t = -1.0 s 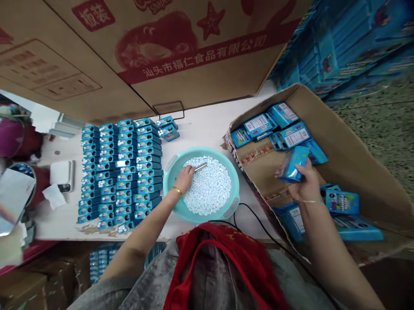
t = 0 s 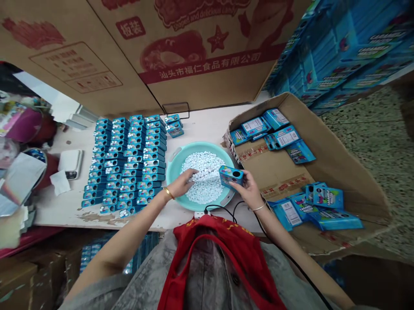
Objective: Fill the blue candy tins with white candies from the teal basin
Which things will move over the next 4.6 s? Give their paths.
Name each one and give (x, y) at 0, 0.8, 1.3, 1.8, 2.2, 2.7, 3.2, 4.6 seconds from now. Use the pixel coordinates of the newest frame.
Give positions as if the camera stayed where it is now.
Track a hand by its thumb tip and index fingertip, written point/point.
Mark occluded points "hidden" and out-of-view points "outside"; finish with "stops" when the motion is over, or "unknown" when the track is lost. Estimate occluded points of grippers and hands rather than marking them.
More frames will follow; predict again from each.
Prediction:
narrow metal scoop: (204, 176) (208, 172) (204, 171) (209, 183) (207, 171) (198, 159) hidden (207, 175)
blue candy tin: (232, 177) (216, 174) (223, 168) (218, 170) (214, 172) (218, 168) (221, 164) (218, 165)
left hand: (194, 183)/(200, 174) (197, 174)/(204, 172) (197, 177)/(204, 172) (201, 191)/(208, 183) (195, 178)/(206, 174) (188, 166)/(195, 161) (201, 195)/(212, 188) (199, 181)/(206, 178)
right hand: (230, 182)/(235, 173) (220, 180)/(216, 172) (223, 174)/(225, 166) unknown

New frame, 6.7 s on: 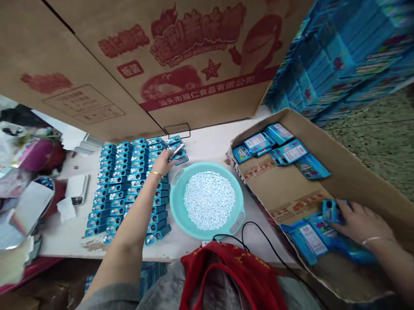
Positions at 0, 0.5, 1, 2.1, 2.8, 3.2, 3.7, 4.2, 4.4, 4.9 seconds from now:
narrow metal scoop: (177, 151) (189, 166) hidden hidden (201, 187) (206, 192) (210, 199) (215, 205) (206, 199) hidden
blue candy tin: (336, 211) (287, 206) (249, 214) (220, 201) (222, 194) (228, 190) (229, 190) (230, 187) (224, 189) (221, 198)
left hand: (178, 161)/(176, 157) (184, 174)/(186, 169) (208, 210)/(216, 204) (203, 207)/(214, 199) (193, 195)/(200, 188) (206, 207)/(213, 198) (210, 213)/(218, 205) (204, 210)/(214, 203) (193, 205)/(205, 199) (205, 199)/(208, 196)
right hand: (326, 220)/(336, 210) (283, 203)/(285, 186) (259, 200)/(242, 199) (225, 206)/(219, 196) (228, 201)/(224, 191) (228, 196)/(232, 187) (230, 197)/(234, 187) (231, 194)/(234, 183) (228, 194)/(227, 186) (225, 200)/(220, 192)

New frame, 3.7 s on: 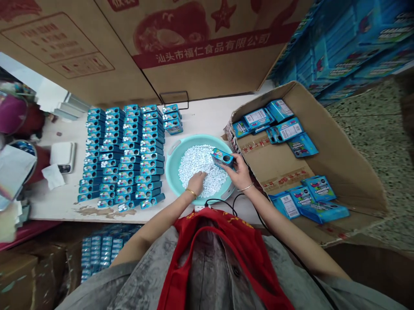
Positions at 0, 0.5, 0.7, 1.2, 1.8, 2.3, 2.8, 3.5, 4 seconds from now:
narrow metal scoop: (203, 169) (207, 176) (200, 168) hidden hidden (207, 179) (207, 172) (207, 165) (211, 180)
blue candy tin: (223, 158) (224, 155) (218, 157) (214, 166) (221, 156) (221, 157) (217, 166) (220, 157) (221, 156)
left hand: (201, 183)/(209, 177) (197, 180)/(206, 174) (187, 173)/(198, 167) (200, 164)/(202, 163) (201, 177)/(208, 172) (195, 186)/(205, 178) (202, 168)/(209, 163) (200, 173)/(207, 168) (205, 187)/(211, 179)
right hand: (223, 167)/(227, 158) (224, 163)/(228, 154) (221, 164)/(221, 156) (218, 170)/(214, 161) (221, 163)/(225, 155) (221, 164)/(224, 156) (219, 171)/(214, 162) (221, 164)/(223, 156) (221, 164)/(225, 155)

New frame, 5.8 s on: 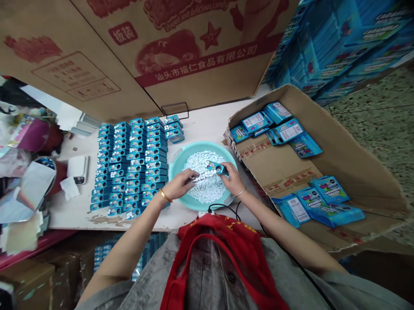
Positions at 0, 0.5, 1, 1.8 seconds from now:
narrow metal scoop: (203, 176) (201, 169) (202, 173) (169, 136)
blue candy tin: (217, 168) (213, 176) (206, 179) (171, 145)
left hand: (195, 184)/(200, 178) (198, 181)/(198, 168) (204, 183)/(200, 175) (171, 146)/(168, 142)
right hand: (221, 174)/(219, 166) (216, 180)/(215, 172) (207, 183)/(208, 173) unknown

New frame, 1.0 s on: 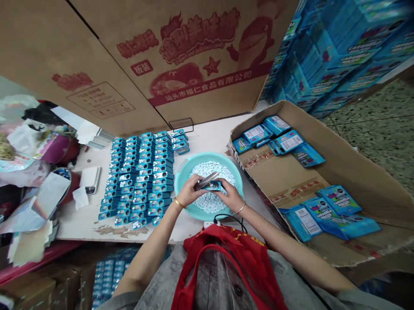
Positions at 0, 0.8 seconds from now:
narrow metal scoop: (207, 180) (176, 147)
blue candy tin: (211, 186) (178, 155)
left hand: (209, 190)/(205, 182) (177, 156)/(175, 152)

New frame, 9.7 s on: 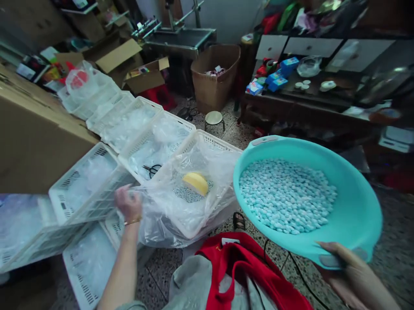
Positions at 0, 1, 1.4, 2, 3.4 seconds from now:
teal basin of candies: (305, 200) (286, 168) (281, 171) (281, 168) (267, 167)
clear plastic liner bag: hidden (187, 188) (186, 184) (182, 179) (182, 179)
yellow bowl: (195, 183) (195, 183) (195, 183) (200, 178) (204, 161)
right hand: (315, 241)/(323, 227) (298, 194)/(303, 186) (295, 197)/(302, 190) (296, 195)/(304, 190) (285, 188)/(294, 188)

